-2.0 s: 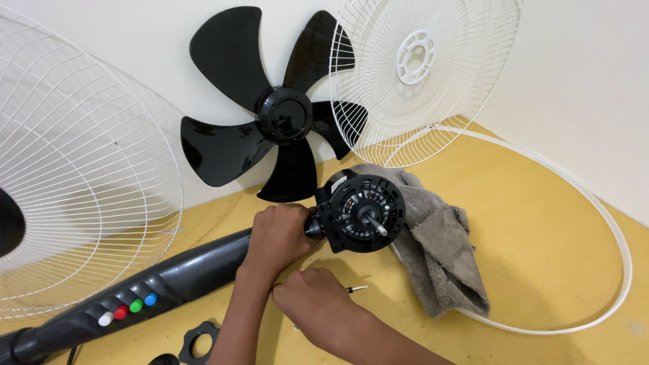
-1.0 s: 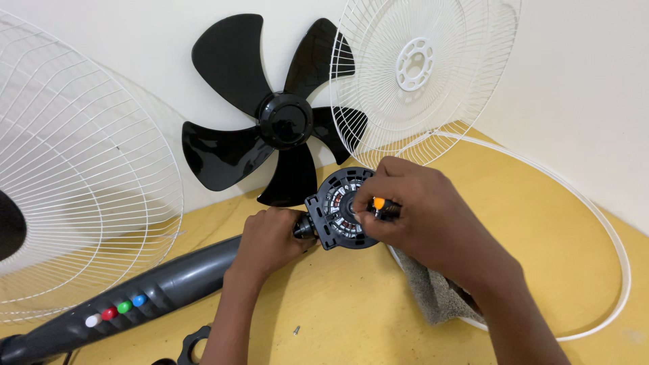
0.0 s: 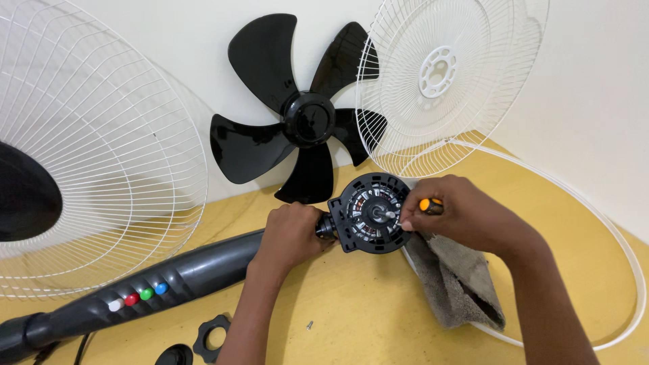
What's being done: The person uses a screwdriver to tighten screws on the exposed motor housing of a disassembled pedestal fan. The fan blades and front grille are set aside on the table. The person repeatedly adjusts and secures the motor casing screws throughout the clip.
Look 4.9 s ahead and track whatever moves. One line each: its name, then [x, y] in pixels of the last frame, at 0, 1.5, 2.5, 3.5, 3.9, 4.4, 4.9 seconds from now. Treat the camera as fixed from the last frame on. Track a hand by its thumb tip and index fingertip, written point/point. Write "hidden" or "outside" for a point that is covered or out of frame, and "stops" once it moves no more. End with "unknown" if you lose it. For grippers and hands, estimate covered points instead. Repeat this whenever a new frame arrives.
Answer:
black and orange screwdriver: [431, 206] [401, 214] [402, 212] [408, 207] [431, 193] [410, 187] [408, 187]
left hand: [334, 241]/[316, 231] [331, 239]/[318, 221] [331, 239]/[317, 222] [331, 238]/[318, 221] [329, 237]/[320, 214] [338, 249]/[315, 229] [337, 248]/[316, 230]
right hand: [402, 225]/[407, 222] [390, 231]/[393, 222] [381, 231]/[389, 221] [383, 224]/[403, 221] [421, 185]/[412, 157] [406, 187]/[402, 160] [404, 190]/[399, 163]

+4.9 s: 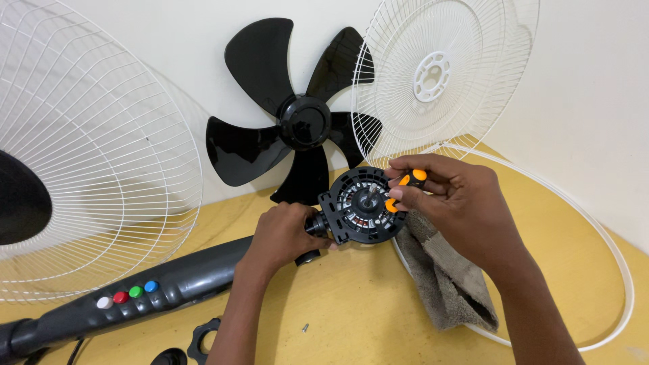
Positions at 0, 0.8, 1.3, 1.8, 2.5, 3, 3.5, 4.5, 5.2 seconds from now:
black and orange screwdriver: [402, 190] [400, 191] [401, 190] [399, 190] [393, 197] [393, 196] [394, 193] [394, 189] [416, 210]
right hand: [397, 193]/[392, 167] [393, 194]/[389, 168] [396, 192]/[391, 166] [394, 193]/[390, 169] [392, 202]/[385, 165] [380, 204]/[400, 178] [385, 197]/[395, 167] [379, 189]/[394, 152] [387, 249]/[378, 188]

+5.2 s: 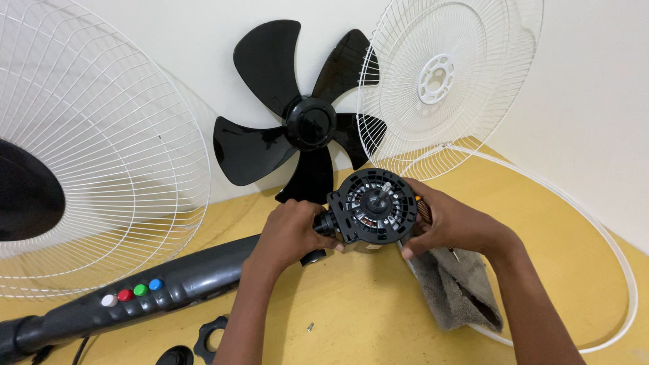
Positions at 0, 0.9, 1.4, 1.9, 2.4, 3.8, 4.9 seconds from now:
black and orange screwdriver: [423, 210] [415, 206] [417, 204] [418, 202] [424, 202] [410, 183] [404, 194]
left hand: [337, 256]/[317, 230] [335, 257]/[322, 221] [328, 234]/[310, 210] [329, 232]/[311, 208] [327, 234]/[311, 213] [330, 236]/[314, 216] [333, 236]/[316, 217]
right hand: [394, 249]/[385, 188] [386, 249]/[387, 189] [382, 248]/[390, 188] [381, 243]/[397, 187] [403, 236]/[406, 174] [406, 190]/[406, 160] [399, 191]/[402, 163]

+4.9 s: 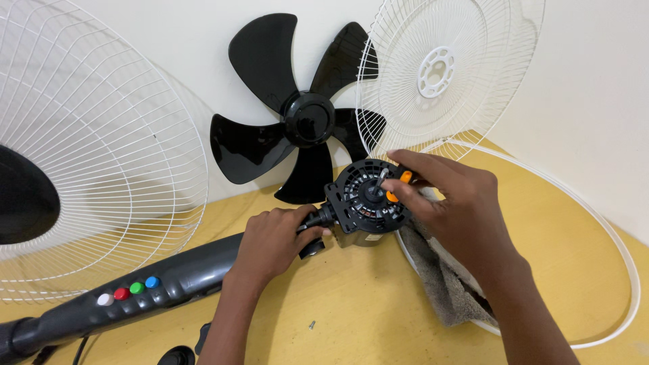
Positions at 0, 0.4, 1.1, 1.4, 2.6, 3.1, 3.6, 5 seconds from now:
black and orange screwdriver: [399, 187] [405, 184] [404, 181] [392, 185] [408, 185] [411, 178] [398, 172] [401, 168]
left hand: [329, 231]/[312, 212] [329, 232]/[310, 219] [328, 233]/[312, 214] [339, 235]/[320, 220] [335, 231]/[315, 220] [332, 235]/[315, 233] [334, 233]/[314, 222] [334, 232]/[317, 208]
right hand: [394, 184]/[396, 156] [388, 185]/[413, 163] [396, 183]/[412, 158] [375, 190]/[398, 171] [394, 190]/[419, 178] [402, 180]/[414, 163] [382, 176]/[399, 152] [387, 168]/[404, 157]

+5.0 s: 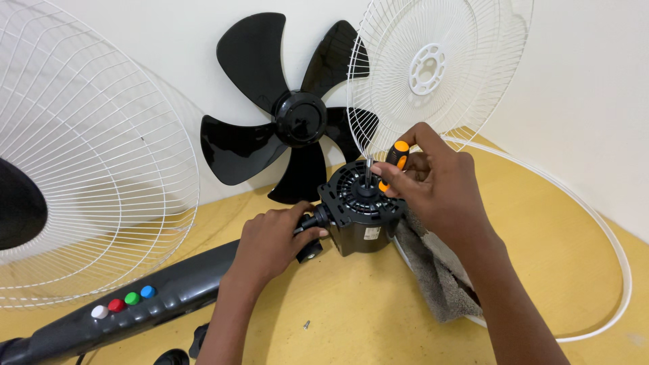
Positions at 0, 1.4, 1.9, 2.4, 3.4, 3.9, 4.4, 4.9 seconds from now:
right hand: [378, 166]/[395, 156] [375, 170]/[379, 142] [375, 164]/[386, 138] [390, 170]/[380, 138] [376, 164]/[385, 135] [381, 172]/[375, 142] [377, 167]/[387, 133] [375, 166]/[386, 135]

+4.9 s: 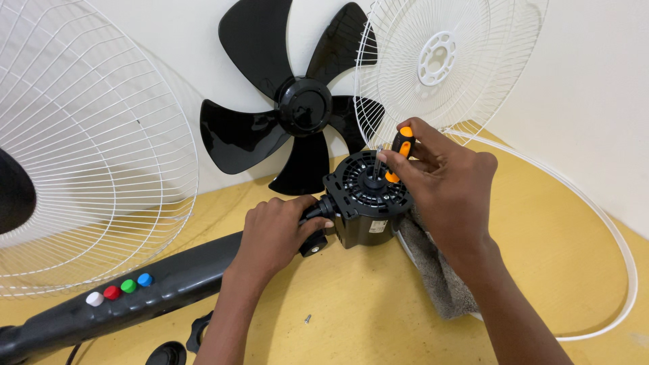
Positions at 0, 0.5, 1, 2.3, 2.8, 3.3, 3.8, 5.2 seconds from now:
black and orange screwdriver: [399, 155] [461, 144] [306, 303] [423, 150] [412, 163] [418, 169] [421, 166] [425, 173]
black fan stand with motor housing: [214, 258] [213, 258] [210, 259] [218, 268] [221, 262] [221, 267] [226, 263] [226, 251]
small metal screw: [307, 318] [307, 318] hidden [389, 154] [383, 162] [390, 161] hidden hidden
left hand: [330, 225]/[313, 211] [329, 224]/[312, 204] [329, 220]/[311, 205] [332, 250]/[321, 217] [330, 249]/[305, 239] [329, 254]/[307, 238] [337, 243]/[310, 224] [310, 197]/[310, 229]
right hand: [387, 156]/[400, 124] [447, 136]/[434, 123] [312, 328]/[304, 310] [397, 147]/[396, 147] [391, 158]/[390, 160] [397, 159]/[395, 163] [401, 157]/[399, 158] [403, 162]/[402, 165]

